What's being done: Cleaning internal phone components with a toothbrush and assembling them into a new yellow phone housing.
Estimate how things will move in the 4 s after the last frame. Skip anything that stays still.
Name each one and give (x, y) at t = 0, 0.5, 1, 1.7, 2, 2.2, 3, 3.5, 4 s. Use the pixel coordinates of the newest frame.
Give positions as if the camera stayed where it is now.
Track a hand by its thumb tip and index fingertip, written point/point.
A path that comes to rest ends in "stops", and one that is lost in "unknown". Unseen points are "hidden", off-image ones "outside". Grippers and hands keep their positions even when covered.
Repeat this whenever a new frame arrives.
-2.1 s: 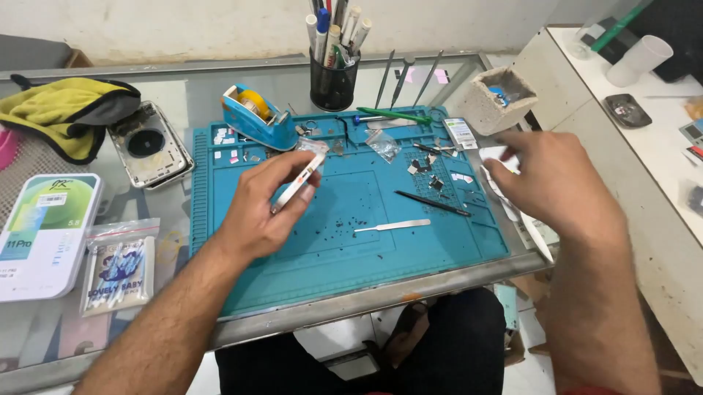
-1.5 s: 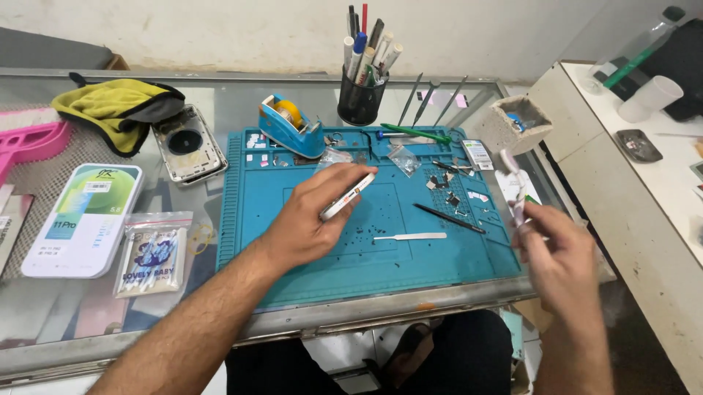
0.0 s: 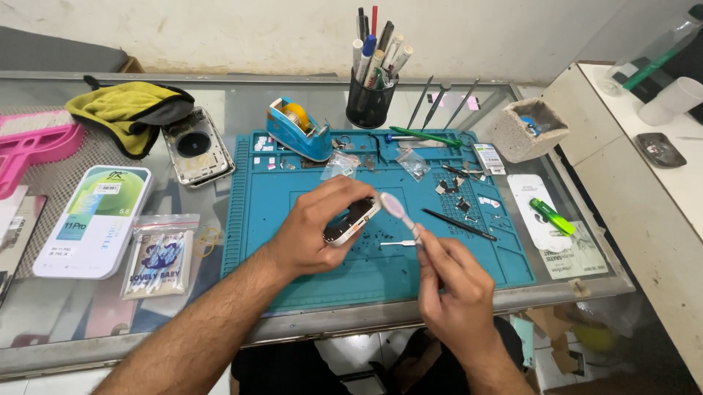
white and pink toothbrush: (415, 233) (418, 238) (404, 258) (388, 261) (387, 262) (385, 266) (385, 258) (401, 259) (392, 254)
left hand: (363, 220)/(377, 197) (356, 227)/(374, 203) (357, 223)/(370, 197) (353, 222)/(370, 195) (352, 222)/(368, 197) (348, 224)/(368, 196) (352, 218)/(368, 193) (349, 215)/(362, 189) (351, 216)/(367, 194)
right hand: (423, 254)/(420, 227) (419, 258)/(417, 227) (407, 276)/(402, 244) (393, 277)/(387, 246) (390, 278)/(383, 248) (390, 281)/(381, 250) (389, 274)/(382, 245) (405, 276)/(399, 245) (399, 275)/(390, 243)

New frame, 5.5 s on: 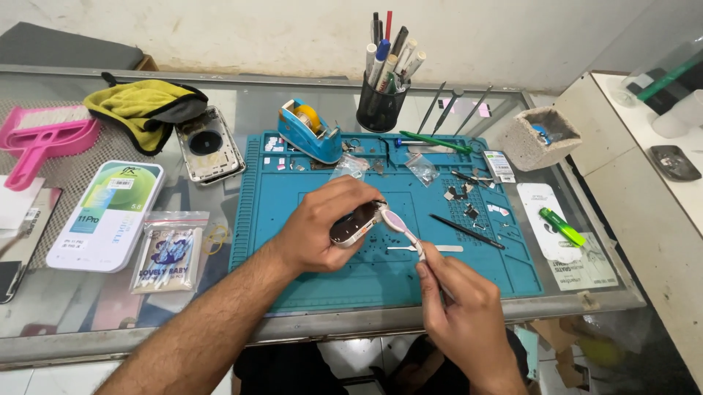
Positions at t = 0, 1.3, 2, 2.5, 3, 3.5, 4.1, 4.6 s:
white phone housing: (356, 224) (363, 223) (366, 224) (370, 229) stops
white and pink toothbrush: (420, 250) (557, 247) stops
black tweezers: (468, 232) (461, 230) (468, 221) (496, 259) (482, 252) (473, 253) (468, 257) (463, 259)
left hand: (365, 222)/(380, 201) (370, 225)/(392, 198) (380, 219)/(397, 200) (384, 227)/(401, 206) (389, 236)/(403, 210) (390, 234)/(402, 214) stops
right hand: (422, 271)/(419, 242) (464, 235)/(463, 219) (473, 206)/(477, 179) (457, 233)/(461, 208) (429, 239)/(428, 228) (421, 238)/(419, 233) (415, 239)/(413, 231) (411, 240)/(412, 232)

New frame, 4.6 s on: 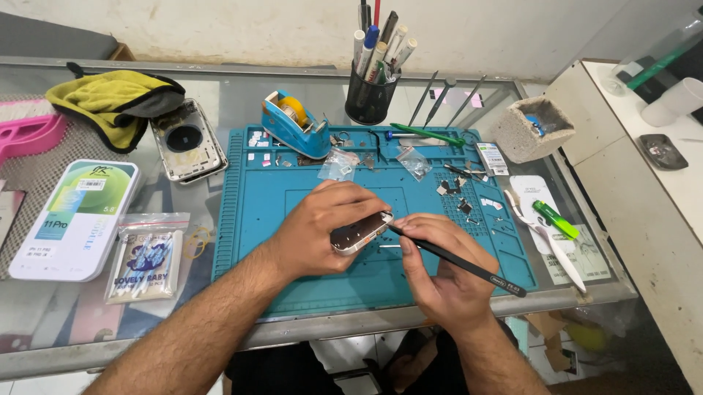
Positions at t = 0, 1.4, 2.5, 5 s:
white phone housing: (359, 233) (359, 231) (353, 222) (375, 256)
black tweezers: (457, 260) (451, 258) (525, 193) (524, 231)
left hand: (378, 229)/(388, 213) (376, 229)/(385, 212) (367, 229)/(376, 199) (399, 294)/(384, 226)
right hand: (402, 240)/(402, 232) (397, 239)/(395, 232) (505, 213)/(509, 212) (608, 367)/(573, 332)

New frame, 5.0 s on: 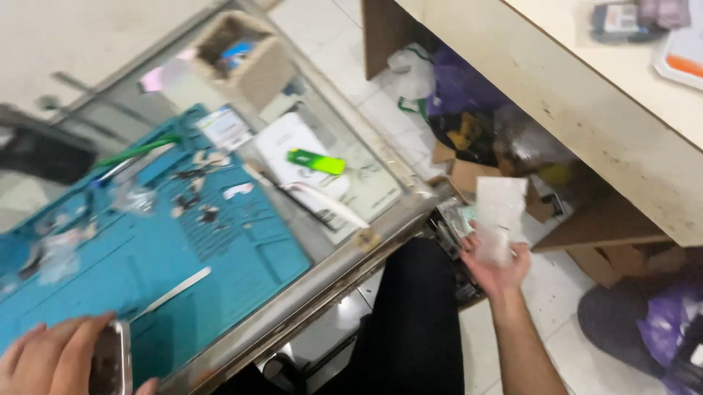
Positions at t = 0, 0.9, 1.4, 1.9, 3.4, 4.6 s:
white phone housing: (110, 360) outside outside outside outside hidden
clear bubble wrap pouch: (499, 217) (78, 318) outside outside outside outside
left hand: (161, 379)/(110, 316) (14, 371)/outside outside outside outside outside
right hand: (512, 247)/(473, 225) (121, 357)/(87, 282) outside outside outside outside

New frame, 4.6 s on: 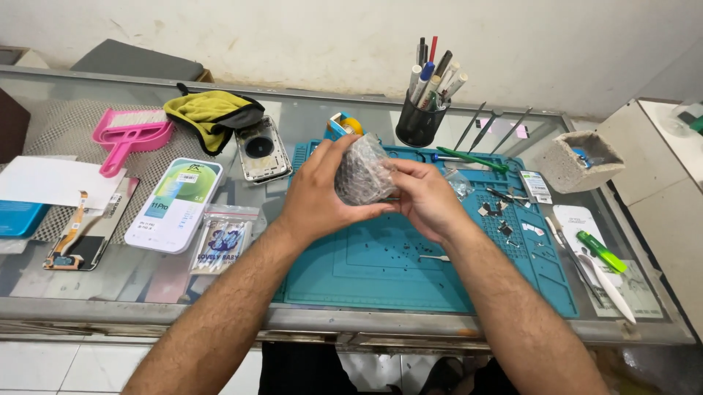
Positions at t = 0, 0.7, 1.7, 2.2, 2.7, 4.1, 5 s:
white phone housing: hidden (350, 211) (313, 186) (313, 188) (315, 187) (316, 193) hidden
clear bubble wrap pouch: (364, 172) (353, 207) (319, 182) (318, 184) (319, 183) (324, 187) (342, 170)
left hand: (389, 207)/(360, 136) (349, 164)/(357, 152) (312, 144)/(303, 128) (311, 147)/(310, 135) (311, 146)/(311, 135) (332, 154)/(327, 139) (332, 150)/(322, 144)
right hand: (387, 175)/(373, 164) (376, 170)/(369, 158) (365, 136)/(373, 141) (371, 137)/(373, 136) (384, 151)/(384, 145) (352, 146)/(350, 146) (346, 145)/(345, 148)

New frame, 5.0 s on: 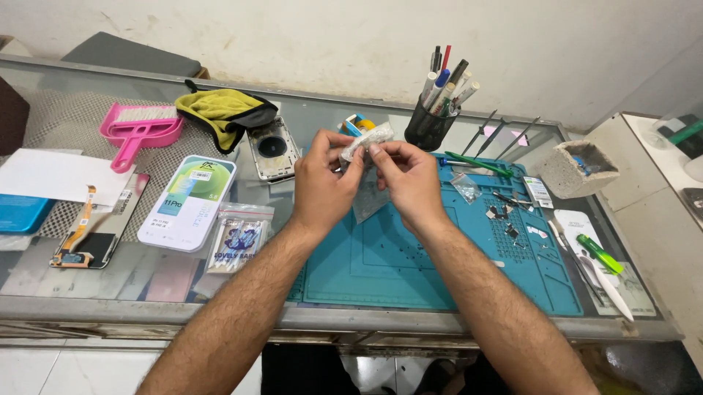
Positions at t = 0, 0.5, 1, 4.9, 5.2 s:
clear bubble wrap pouch: (368, 170) (371, 176) (336, 172) hidden hidden
grayish plastic pouch: hidden hidden hidden (502, 351) (516, 366)
left hand: (361, 150)/(350, 144) (363, 154)/(355, 151) (320, 129)/(313, 122) unknown
right hand: (372, 146)/(369, 149) (369, 150)/(371, 158) (393, 165)/(404, 146) (515, 370)/(515, 369) (529, 379)/(527, 375)

